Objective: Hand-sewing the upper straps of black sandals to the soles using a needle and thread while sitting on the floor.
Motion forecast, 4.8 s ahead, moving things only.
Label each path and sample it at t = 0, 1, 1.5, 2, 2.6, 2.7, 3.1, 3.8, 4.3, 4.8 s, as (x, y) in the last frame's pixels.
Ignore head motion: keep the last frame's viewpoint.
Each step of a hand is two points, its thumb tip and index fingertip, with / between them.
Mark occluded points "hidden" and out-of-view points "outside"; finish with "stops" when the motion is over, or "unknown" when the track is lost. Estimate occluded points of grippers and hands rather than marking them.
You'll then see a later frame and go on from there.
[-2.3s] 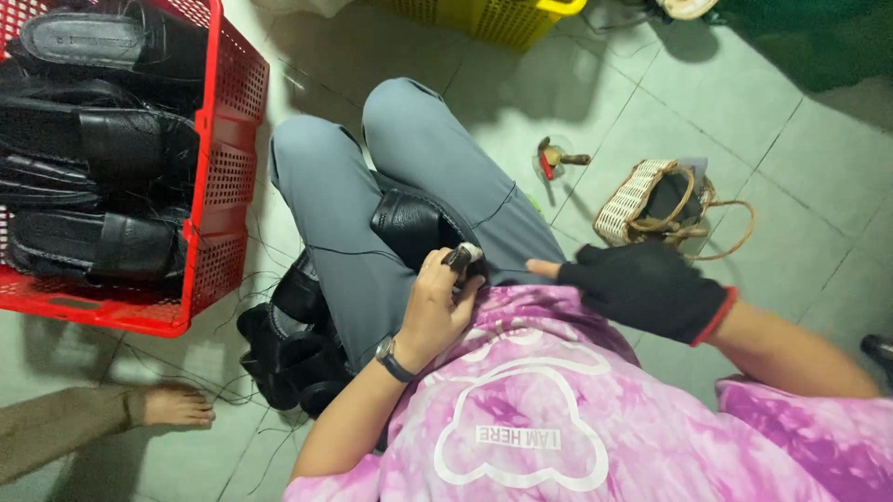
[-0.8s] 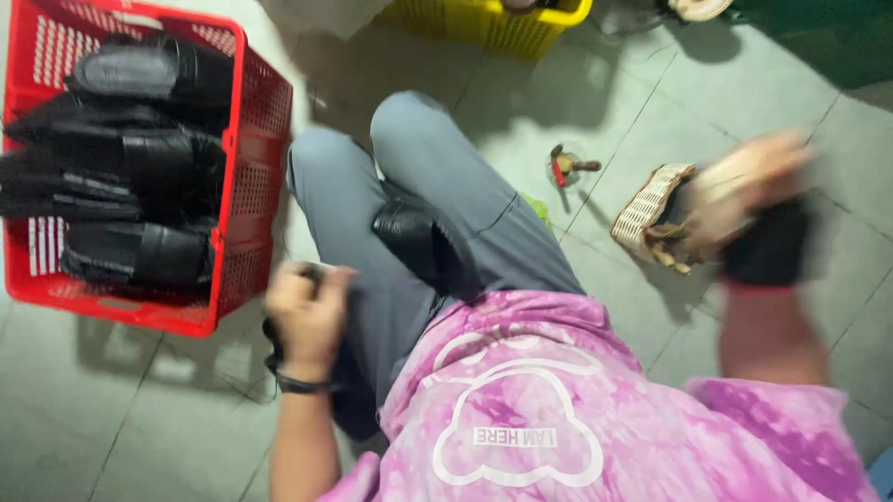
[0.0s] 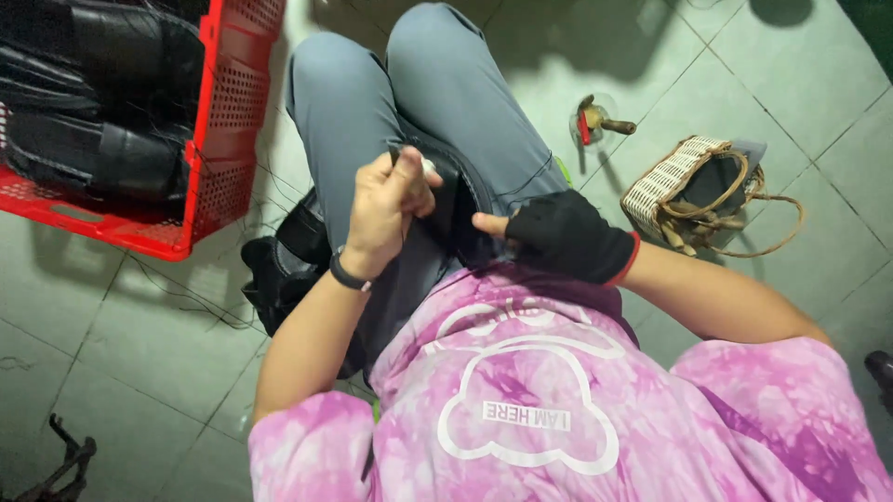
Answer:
black slide sandal: (446, 202) (431, 186) (430, 177) (445, 185) (440, 180) (439, 180) (440, 189) (462, 192) (463, 200) (449, 215)
wooden-handled sewing awl: hidden (496, 240) hidden hidden hidden (537, 248) (507, 255) hidden hidden (801, 239)
black sewing thread: (530, 179) (519, 184) (372, 246) (362, 269) (363, 277) (362, 276) (367, 243) (538, 191) (545, 197) (531, 210)
left hand: (424, 178)/(441, 211) (485, 252)/(469, 216) (494, 263)/(470, 240) (505, 256)/(488, 231) (500, 248)/(481, 237) (497, 249)/(480, 234) (480, 263)/(464, 272) (506, 274)/(495, 246) (508, 299)/(504, 268) (362, 254)/(329, 271)
right hand: (506, 251)/(480, 224) (535, 261)/(492, 226) (514, 265)/(492, 233) (552, 242)/(547, 216) (537, 255)/(538, 223) (530, 261)/(531, 226) (519, 275)/(510, 242) (553, 297)/(541, 251) (530, 297)/(527, 304) (885, 194)/(850, 204)

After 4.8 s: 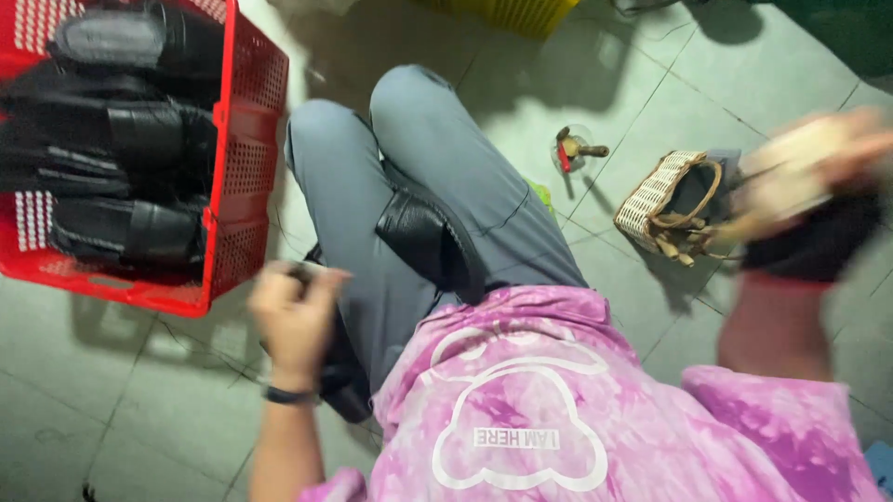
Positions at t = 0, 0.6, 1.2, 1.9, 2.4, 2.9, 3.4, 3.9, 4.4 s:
black slide sandal: (426, 234) (423, 218) (419, 215) (437, 219) (437, 219) (437, 219) (437, 219) (437, 219) (428, 214)
wooden-handled sewing awl: (739, 223) (500, 275) (505, 268) (623, 172) (605, 183) (591, 192) (584, 223) (493, 262) (494, 260)
black sewing thread: (505, 223) (506, 211) (510, 209) (488, 231) (523, 210) (523, 210) (523, 210) (397, 265) (374, 270)
left hand: (349, 277)/(320, 294) (428, 280)/(450, 286) (476, 286)/(440, 276) (229, 295)/(192, 283) (394, 220)/(370, 186) (390, 226)/(361, 195) (468, 279)/(445, 254) (357, 263)/(363, 257) (482, 274)/(456, 265)
right hand: (803, 175)/(775, 187) (520, 285)/(491, 270) (498, 271)/(489, 272) (625, 190)/(624, 155) (581, 198)/(586, 189) (597, 191)/(599, 191) (590, 191)/(572, 202) (522, 283)/(493, 253) (534, 270)/(489, 250)

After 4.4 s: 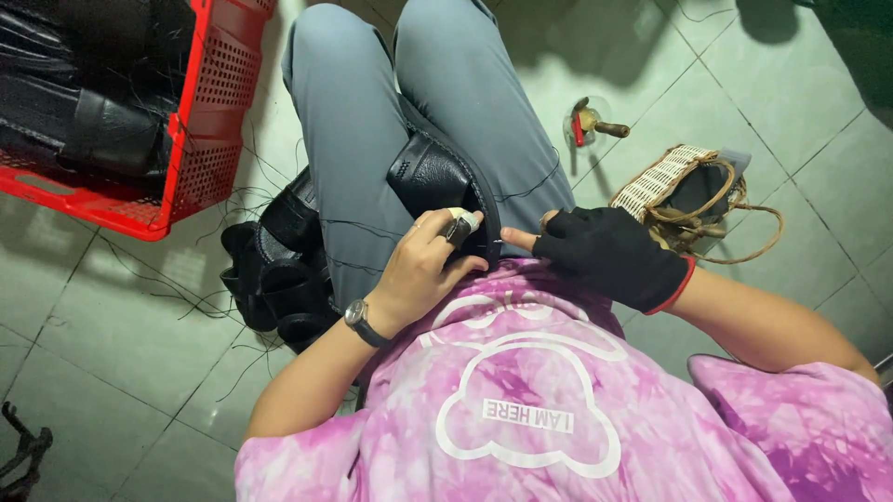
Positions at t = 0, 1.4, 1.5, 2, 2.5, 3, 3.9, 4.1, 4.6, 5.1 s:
wooden-handled sewing awl: (505, 243) (493, 243) (497, 245) (657, 203) (801, 165) (517, 252) (528, 248) (513, 252) (496, 248) (507, 266)
black sewing thread: (366, 230) (365, 233) (361, 234) (546, 189) (528, 214) (532, 193) (482, 247) (379, 249) (356, 254) (357, 264)
left hand: (494, 257)/(467, 242) (472, 257)/(462, 230) (483, 261)/(473, 233) (490, 285)/(476, 260) (329, 215)/(311, 231) (456, 280)/(463, 295) (436, 233)/(417, 252) (232, 223)/(192, 206) (489, 266)/(461, 247) (490, 272)/(462, 275)
right hand: (546, 260)/(503, 231) (512, 278)/(498, 235) (526, 279)/(513, 237) (509, 275)/(500, 276) (863, 122)/(857, 120) (526, 263)/(512, 243) (524, 283)/(504, 263) (543, 268)/(515, 233) (546, 260)/(498, 235) (518, 287)/(502, 245)

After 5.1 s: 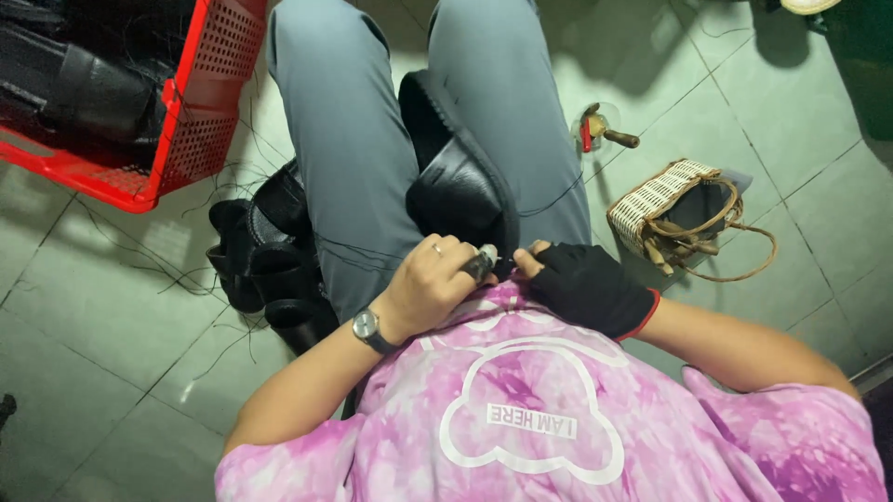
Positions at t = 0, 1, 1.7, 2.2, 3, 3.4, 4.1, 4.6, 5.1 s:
black slide sandal: (458, 174) (451, 174) (454, 181) (443, 200) (450, 182) (448, 182) (449, 177) stops
wooden-handled sewing awl: (513, 264) hidden (513, 278) (864, 194) (521, 259) (518, 255) (510, 246) stops
black sewing thread: (360, 252) (545, 202) (567, 214) (530, 223) (550, 211) (554, 211) (371, 216) stops
left hand: (503, 269)/(472, 271) (496, 258)/(487, 243) (486, 299)/(482, 261) (314, 213)/(287, 224) (485, 265)/(476, 264) (502, 264)/(468, 248) (479, 261)/(464, 242) (511, 262)/(469, 240) (514, 259)/(479, 228)
right hand: (523, 285)/(511, 242) (526, 282)/(509, 228) (517, 290)/(501, 283) (882, 146)/(867, 178) (536, 263)/(514, 258) (527, 264)/(510, 252) (543, 273)/(511, 235) (556, 267)/(514, 237) (531, 281)/(508, 233)

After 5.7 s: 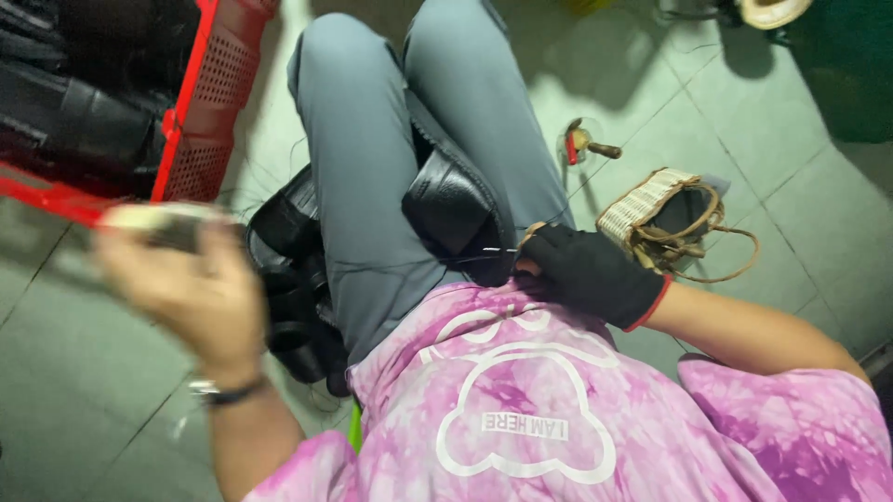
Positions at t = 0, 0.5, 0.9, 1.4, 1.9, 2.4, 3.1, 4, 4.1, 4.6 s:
wooden-handled sewing awl: (508, 251) (505, 255) (500, 256) (502, 256) hidden hidden hidden (529, 257) (530, 255) (539, 242)
black sewing thread: (384, 265) (368, 270) (363, 267) (361, 270) (531, 254) (561, 229) (552, 232) (380, 258) (379, 258) (492, 262)
left hand: (238, 235)/(202, 225) (501, 269)/(479, 274) (471, 265)/(467, 246) (475, 262)/(456, 229) (521, 268)/(510, 242) (485, 303)/(480, 298) (343, 248)/(319, 201) (495, 279)/(455, 273) (496, 276)/(451, 269) (516, 280)/(499, 251)
right hand: (524, 281)/(528, 253) (510, 273)/(517, 250) (515, 268)/(501, 244) (527, 266)/(504, 245) (610, 284)/(557, 240) (519, 302)/(520, 307) (789, 101)/(802, 84) (515, 270)/(516, 269) (512, 268)/(513, 269) (507, 273)/(497, 252)

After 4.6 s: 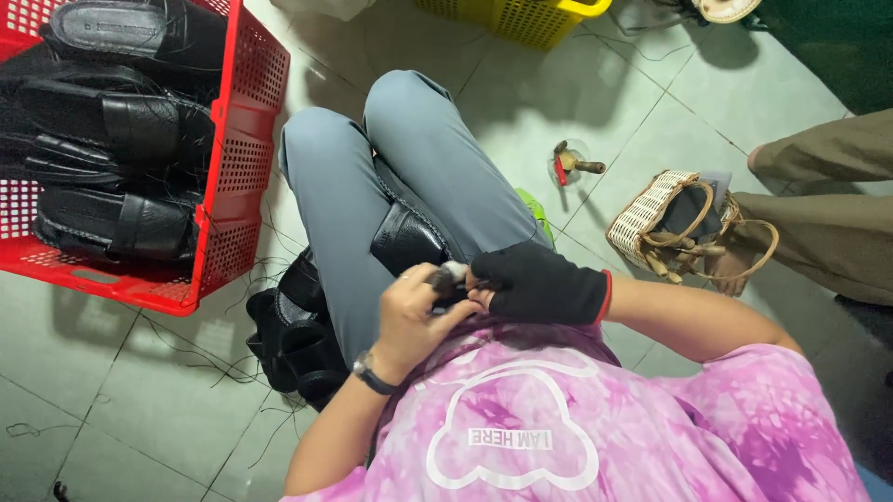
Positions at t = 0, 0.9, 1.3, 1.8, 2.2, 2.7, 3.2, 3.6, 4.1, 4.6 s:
black slide sandal: (412, 240) (419, 240) (421, 246) (429, 241) (429, 242) (428, 241) (427, 241) (427, 240) (421, 233) (426, 227)
wooden-handled sewing awl: (498, 265) (500, 237) (479, 244) (485, 234) (486, 233) (485, 234) (484, 233) (484, 233) (470, 238) (470, 252)
black sewing thread: (460, 289) (354, 295) (376, 294) (357, 305) (357, 304) (356, 304) (355, 304) (355, 303) (357, 307) (361, 307)
left hand: (479, 302)/(459, 278) (191, 282)/(178, 290) (235, 281)/(177, 280) (465, 289)/(454, 267) (461, 281)/(455, 272) (458, 278)/(453, 272) (458, 279)/(454, 272) (458, 280)/(453, 271) (470, 292)/(455, 277) (476, 290)/(463, 286)
right hand: (480, 297)/(470, 279) (483, 247)/(472, 224) (465, 255)/(454, 235) (461, 233)/(456, 230) (463, 229)/(460, 227) (465, 227)/(461, 226) (464, 227)/(461, 227) (464, 228)/(462, 228) (445, 250)/(450, 216) (461, 260)/(443, 228)

